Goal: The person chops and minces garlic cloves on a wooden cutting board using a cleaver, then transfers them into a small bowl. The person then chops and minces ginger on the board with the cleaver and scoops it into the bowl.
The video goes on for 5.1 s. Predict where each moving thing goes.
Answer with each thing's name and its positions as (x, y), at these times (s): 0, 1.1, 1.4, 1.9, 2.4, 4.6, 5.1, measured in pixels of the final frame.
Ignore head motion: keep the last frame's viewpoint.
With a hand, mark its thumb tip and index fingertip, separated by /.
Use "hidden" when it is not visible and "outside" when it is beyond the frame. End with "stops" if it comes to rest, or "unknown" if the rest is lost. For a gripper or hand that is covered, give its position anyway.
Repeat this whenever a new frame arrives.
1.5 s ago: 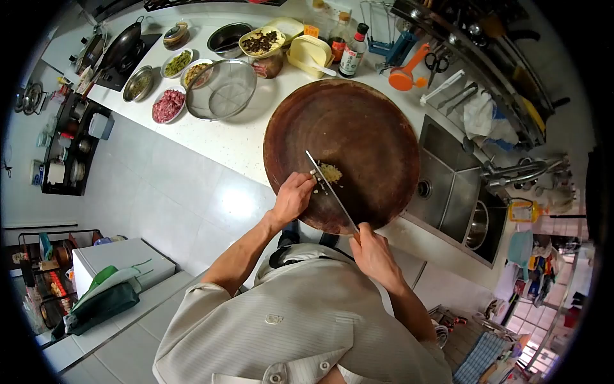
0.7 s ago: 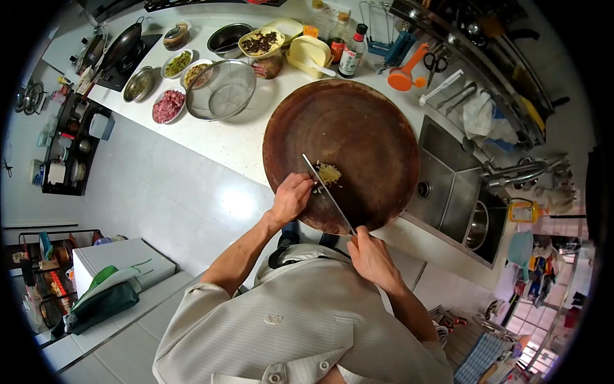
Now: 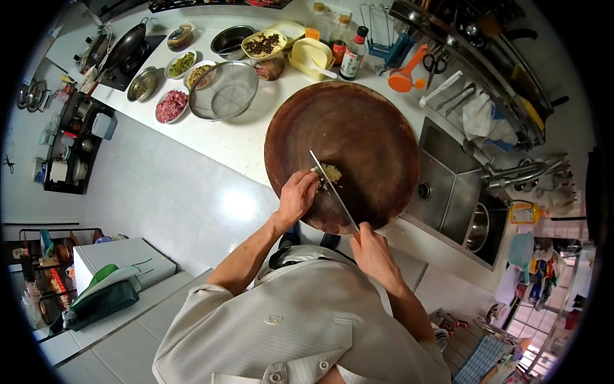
left hand: (315, 183)/(315, 174) (307, 192)/(307, 186) (309, 194)/(309, 186) (307, 184)/(308, 177) (302, 187)/(304, 181) (304, 188)/(305, 183) (306, 190)/(307, 183)

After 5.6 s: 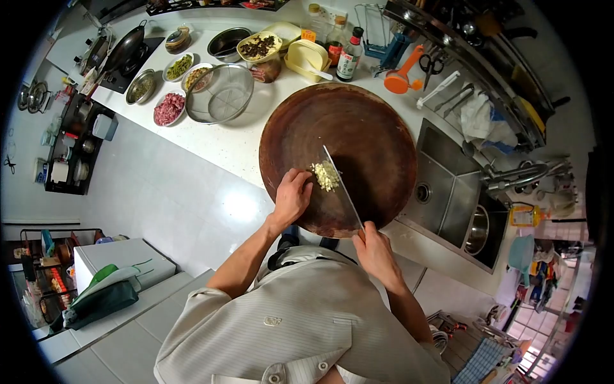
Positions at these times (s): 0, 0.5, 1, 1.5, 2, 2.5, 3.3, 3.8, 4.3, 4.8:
steel cleaver with wooden handle: (342, 188) (348, 188) (339, 189) (337, 189) (359, 184) (339, 186) (332, 191) (340, 184) (339, 183) (333, 183)
left hand: (309, 186)/(309, 175) (316, 184)/(317, 174) (308, 183)/(309, 172) (308, 180)/(308, 171) (307, 169)/(311, 159) (308, 173)/(312, 165) (313, 195)/(309, 179) (320, 185)/(317, 177) (314, 175)/(317, 169) (304, 180)/(307, 172)
right hand: (355, 237)/(364, 234) (358, 239)/(368, 235) (353, 239)/(362, 236) (352, 238)/(361, 236) (366, 232)/(374, 230) (352, 237)/(360, 232) (347, 239)/(356, 234) (353, 233)/(361, 228) (353, 232)/(361, 228) (348, 233)/(356, 228)

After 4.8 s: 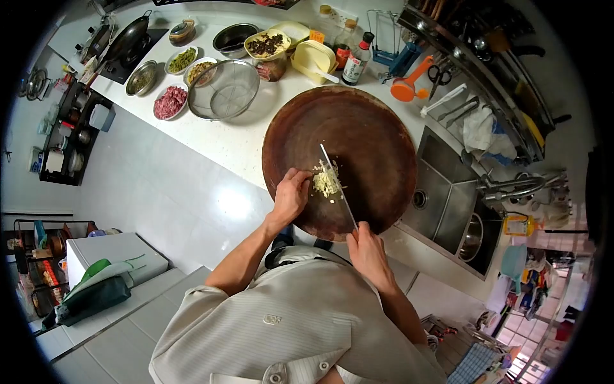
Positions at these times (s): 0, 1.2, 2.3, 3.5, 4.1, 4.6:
left hand: (307, 182)/(310, 175) (323, 195)/(322, 180) (310, 188)/(311, 183) (320, 183)/(319, 177) (310, 182)/(313, 175) (319, 188)/(321, 181)

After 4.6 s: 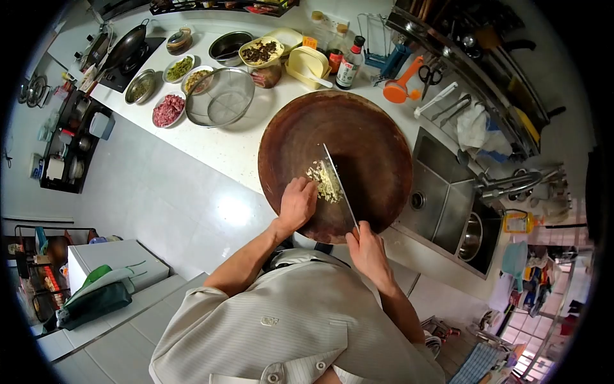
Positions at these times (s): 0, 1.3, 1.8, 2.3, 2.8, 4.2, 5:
steel cleaver with wooden handle: (339, 187) (351, 185) (356, 186) (361, 192) (358, 193) (359, 177) (369, 205)
left hand: (314, 191)/(316, 184) (314, 190)/(325, 176) (317, 204)/(344, 187) (319, 192)/(333, 167) (315, 182)/(324, 158) (308, 158)/(348, 178) (313, 147)/(341, 156)
right hand: (350, 235)/(358, 231) (360, 233)/(366, 236) (368, 226)/(367, 226) (374, 235)/(375, 236) (374, 239)/(375, 238) (382, 217)/(380, 224) (392, 252)/(391, 248)

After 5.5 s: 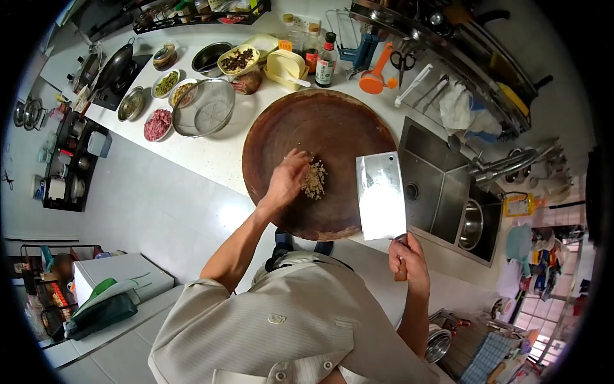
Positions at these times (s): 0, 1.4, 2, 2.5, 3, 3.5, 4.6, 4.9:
steel cleaver with wooden handle: (381, 197) (360, 166) (360, 166) (360, 166) (360, 166) (360, 166) (366, 162) (350, 162)
small pale yellow square dish: (285, 66) (285, 66) (285, 66) (286, 65) (284, 63) (281, 57) (293, 103) (293, 103)
left hand: (305, 167)/(309, 159) (321, 177)/(329, 174) (290, 172)/(288, 160) (267, 169)/(269, 162) (272, 164)/(276, 159) (277, 165)/(279, 163) (302, 168)/(306, 152) (288, 175)/(290, 167)
right hand: (395, 244)/(395, 245) (341, 202)/(332, 180) (310, 106)/(314, 103) (289, 59)/(295, 54) (290, 55)/(289, 52) (293, 45)/(292, 43) (378, 212)/(388, 189) (371, 207)/(377, 190)

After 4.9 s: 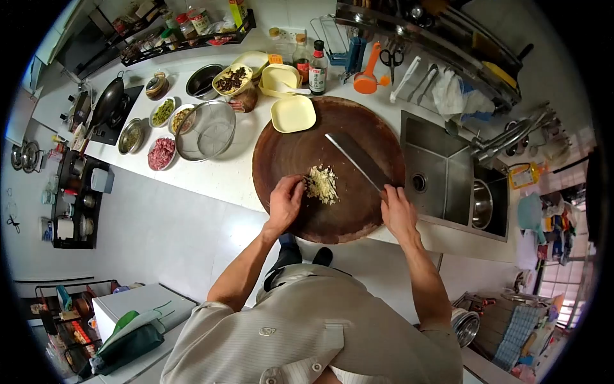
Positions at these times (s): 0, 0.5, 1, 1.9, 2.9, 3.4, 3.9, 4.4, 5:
steel cleaver with wooden handle: (357, 163) (346, 186) (368, 226) (327, 218) (305, 159) (294, 129) (306, 129) (317, 124) (360, 163)
left hand: (300, 185)/(302, 177) (293, 189)/(292, 185) (302, 155)/(310, 154) (314, 160)/(327, 161) (309, 124)/(311, 113) (298, 100)/(299, 97) (298, 104)/(301, 94) (292, 94)/(292, 93) (297, 115)/(300, 111)
right hand: (384, 203)/(387, 186) (376, 227)/(381, 217) (363, 264)/(359, 268) (302, 247)/(298, 251) (284, 190)/(281, 200) (280, 159)/(282, 167) (293, 162)/(294, 170) (301, 165)/(303, 169) (337, 204)/(339, 213)

